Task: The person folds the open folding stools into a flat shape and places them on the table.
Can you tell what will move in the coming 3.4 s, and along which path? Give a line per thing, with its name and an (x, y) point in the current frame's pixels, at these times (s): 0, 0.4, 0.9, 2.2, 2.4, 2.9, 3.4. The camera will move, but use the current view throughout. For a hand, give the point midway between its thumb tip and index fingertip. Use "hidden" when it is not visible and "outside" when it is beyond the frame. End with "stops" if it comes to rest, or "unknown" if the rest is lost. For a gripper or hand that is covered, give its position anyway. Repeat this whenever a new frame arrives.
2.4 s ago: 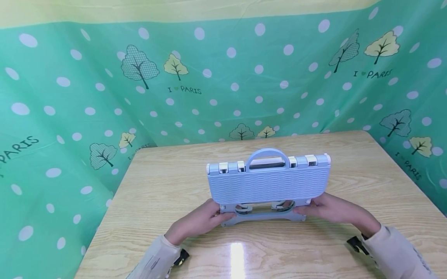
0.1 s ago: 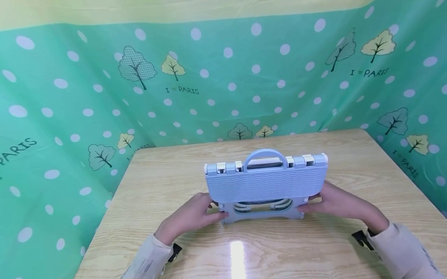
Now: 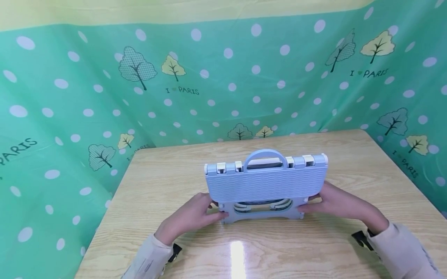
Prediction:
light blue folding stool: (265, 185) (265, 186) (265, 185) (265, 184) (265, 184) (259, 176) (261, 190)
left hand: (230, 206) (230, 205) (229, 207) (228, 203) (228, 202) (225, 196) (225, 213)
right hand: (293, 196) (293, 195) (292, 196) (292, 193) (292, 193) (294, 192) (296, 206)

